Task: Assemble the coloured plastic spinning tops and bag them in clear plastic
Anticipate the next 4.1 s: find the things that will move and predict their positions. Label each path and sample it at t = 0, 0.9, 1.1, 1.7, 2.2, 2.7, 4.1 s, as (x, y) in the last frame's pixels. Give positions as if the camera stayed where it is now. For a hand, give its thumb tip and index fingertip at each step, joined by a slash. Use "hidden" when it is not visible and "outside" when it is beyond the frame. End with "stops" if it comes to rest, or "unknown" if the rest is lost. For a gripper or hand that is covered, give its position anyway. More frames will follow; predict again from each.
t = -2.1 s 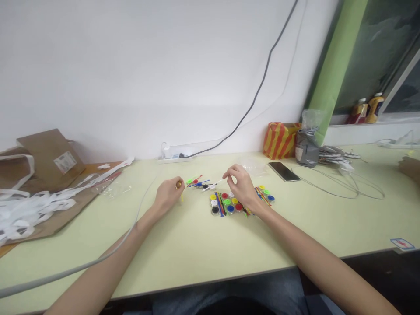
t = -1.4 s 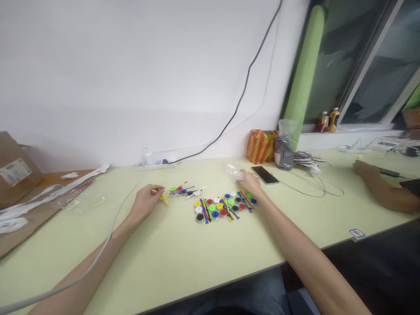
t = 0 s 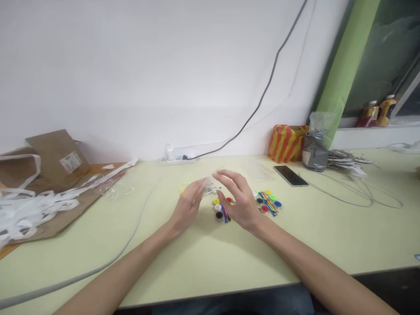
clear plastic bag: (210, 185) (213, 210) (208, 203) (191, 182) (180, 180) (190, 185) (199, 183)
white spinning top: (216, 190) (216, 190) (216, 190) (216, 190) (206, 175) (196, 169) (205, 186)
left hand: (205, 190)/(212, 178) (209, 208)/(225, 189) (202, 206)/(216, 182) (194, 194)/(193, 166) (197, 187)/(181, 162) (204, 194)/(191, 166) (202, 186)/(197, 169)
right hand: (221, 191)/(210, 180) (202, 225)/(198, 214) (202, 222)/(197, 212) (225, 188)/(221, 187) (213, 170)/(213, 171) (202, 152)/(197, 160) (201, 149)/(197, 148)

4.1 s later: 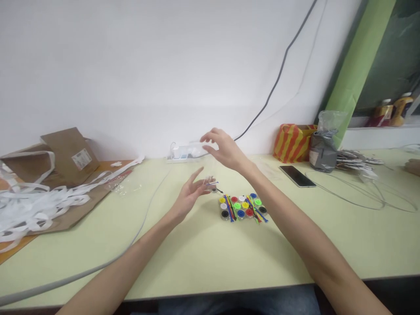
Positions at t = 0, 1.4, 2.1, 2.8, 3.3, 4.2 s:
clear plastic bag: (207, 181) (207, 183) (207, 181) (211, 192) (208, 191) (185, 176)
white spinning top: (211, 184) (211, 186) (214, 185) (214, 190) (213, 193) hidden
black spinning top: hidden (222, 132) (200, 177) (209, 187) (202, 192) (184, 179)
left hand: (208, 184)/(203, 167) (213, 192)/(211, 180) (214, 192)/(211, 175) (221, 203)/(219, 183) (218, 195)/(217, 182) (193, 184)/(187, 167)
right hand: (208, 147)/(204, 147) (229, 125)/(225, 127) (216, 148)/(211, 149) (207, 178)/(212, 184) (204, 161)/(184, 153) (219, 178)/(216, 180)

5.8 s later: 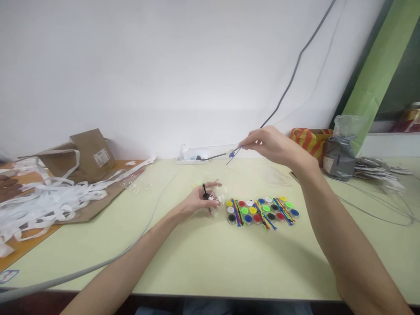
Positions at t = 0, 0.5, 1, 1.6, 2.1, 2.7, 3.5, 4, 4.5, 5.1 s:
clear plastic bag: (215, 196) (219, 199) (224, 204) (220, 201) (225, 203) (221, 199) (220, 207) (221, 200) (218, 201) (185, 178)
black spinning top: (205, 196) (209, 199) (215, 201) (211, 198) (215, 200) (212, 197) (213, 204) (214, 202) (213, 201) (185, 180)
blue spinning top: (232, 155) (227, 165) (223, 170) (218, 167) (230, 162) (232, 159) (225, 166) (229, 185) (226, 188) (187, 172)
left hand: (221, 205)/(222, 187) (227, 208)/(227, 190) (229, 208)/(230, 189) (225, 201)/(226, 185) (227, 205)/(226, 183) (223, 202)/(223, 187) (225, 209)/(228, 189) (226, 209)/(227, 183) (225, 206)/(225, 184) (197, 175)/(184, 164)
right hand: (247, 146)/(239, 150) (239, 153)/(231, 158) (238, 162)/(232, 166) (230, 164)/(225, 162) (243, 154)/(238, 161) (244, 152)/(238, 159) (241, 156)/(233, 163) (239, 171)/(230, 179) (232, 169)/(218, 176) (228, 188)/(217, 184)

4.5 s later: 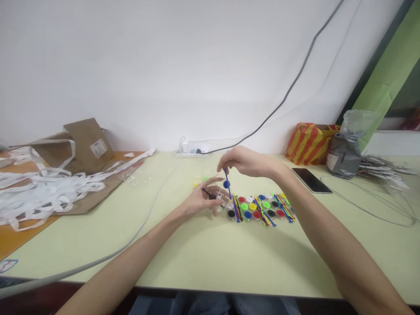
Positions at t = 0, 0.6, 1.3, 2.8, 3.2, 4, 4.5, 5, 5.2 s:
clear plastic bag: (217, 197) (184, 172) (194, 177) (211, 196) (210, 207) (208, 183) (186, 173) (201, 182) (213, 188)
black spinning top: (212, 197) (183, 175) (193, 181) (208, 200) (202, 208) (204, 183) (186, 174) (199, 182) (208, 193)
blue spinning top: (226, 185) (186, 166) (198, 173) (212, 194) (208, 200) (210, 179) (187, 167) (204, 176) (215, 189)
red spinning top: (211, 179) (211, 179) hidden (214, 172) (217, 171) (204, 173) (178, 170) (192, 175) (205, 184)
green spinning top: (204, 179) (204, 179) (204, 179) (204, 179) (204, 179) (204, 179) (204, 179) (226, 155) (235, 139)
left hand: (225, 202)/(225, 180) (197, 170)/(183, 157) (206, 178)/(192, 161) (221, 200)/(221, 188) (220, 204)/(225, 188) (219, 187)/(216, 179) (197, 170)/(194, 167) (214, 185)/(212, 184) (222, 202)/(222, 195)
right hand: (233, 165)/(218, 172) (228, 184)/(217, 179) (225, 183)/(213, 183) (218, 162)/(219, 162) (222, 158)/(221, 166) (218, 155)/(212, 155) (221, 185)/(216, 185) (231, 142)/(233, 154) (246, 117)/(241, 139)

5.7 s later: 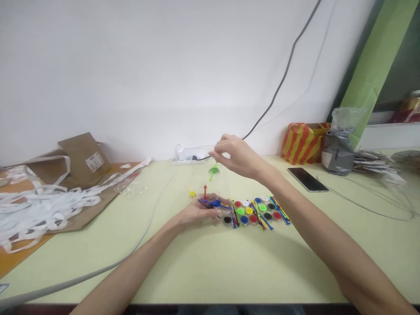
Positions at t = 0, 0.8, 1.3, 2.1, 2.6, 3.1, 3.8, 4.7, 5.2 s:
clear plastic bag: (211, 206) (211, 204) (203, 183) (171, 178) (179, 183) (203, 194) (207, 196) (195, 190) (195, 198)
yellow spinning top: (192, 194) (192, 194) (192, 194) (192, 194) (210, 184) (210, 162) (211, 188) (198, 186) (201, 195)
black spinning top: (204, 202) (207, 205) (200, 183) hidden hidden hidden hidden (190, 198) (192, 207)
blue spinning top: (216, 204) (213, 204) (207, 179) (175, 174) (184, 179) (206, 198) (208, 199) (196, 196) (197, 205)
red spinning top: (205, 198) (202, 197) (195, 175) (163, 178) (173, 182) (198, 187) (200, 188) (185, 195) (187, 207)
green spinning top: (215, 171) (208, 195) (201, 173) (168, 175) (177, 179) (202, 189) (205, 190) (192, 190) (195, 196)
left hand: (223, 212)/(226, 206) (218, 211)/(219, 193) (213, 193)/(214, 190) (182, 174)/(179, 174) (192, 180)/(187, 174) (215, 203)/(213, 184) (215, 199)/(215, 186) (189, 176)/(196, 174) (186, 177)/(187, 181)
right hand: (210, 153)/(225, 163) (204, 185)/(220, 194) (204, 157)/(203, 161) (202, 211)/(189, 203) (216, 182)/(213, 186) (219, 152)/(217, 154) (208, 176)/(210, 178) (202, 175)/(202, 177) (206, 173)/(202, 174)

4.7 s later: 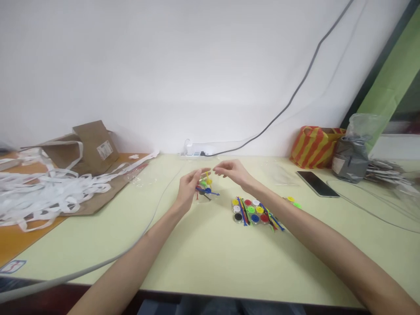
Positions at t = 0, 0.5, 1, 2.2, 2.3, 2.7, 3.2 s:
clear plastic bag: (207, 185) (208, 192) (206, 197) (208, 195) (208, 196) (210, 198) (215, 189)
yellow spinning top: (209, 181) (213, 189) (210, 193) (210, 188) (210, 189) (212, 191) (217, 182)
black spinning top: (202, 192) (205, 201) (201, 203) (203, 202) (203, 202) (205, 204) (211, 196)
blue spinning top: (208, 191) (210, 199) (207, 201) (208, 200) (209, 200) (211, 202) (217, 194)
red spinning top: (198, 189) (200, 200) (197, 200) (198, 200) (199, 200) (199, 202) (207, 194)
green spinning top: (203, 185) (207, 190) (204, 193) (205, 192) (205, 191) (206, 196) (213, 187)
left hand: (203, 170)/(208, 169) (201, 171)/(200, 175) (206, 172)/(199, 172) (204, 170)/(201, 168) (204, 171)/(201, 169) (205, 170)/(206, 165) (209, 174)/(204, 165)
right hand: (215, 170)/(214, 172) (220, 168)/(216, 169) (212, 171)/(213, 166) (221, 171)/(222, 174) (221, 170)/(222, 174) (214, 175)/(216, 181) (219, 173)/(220, 177)

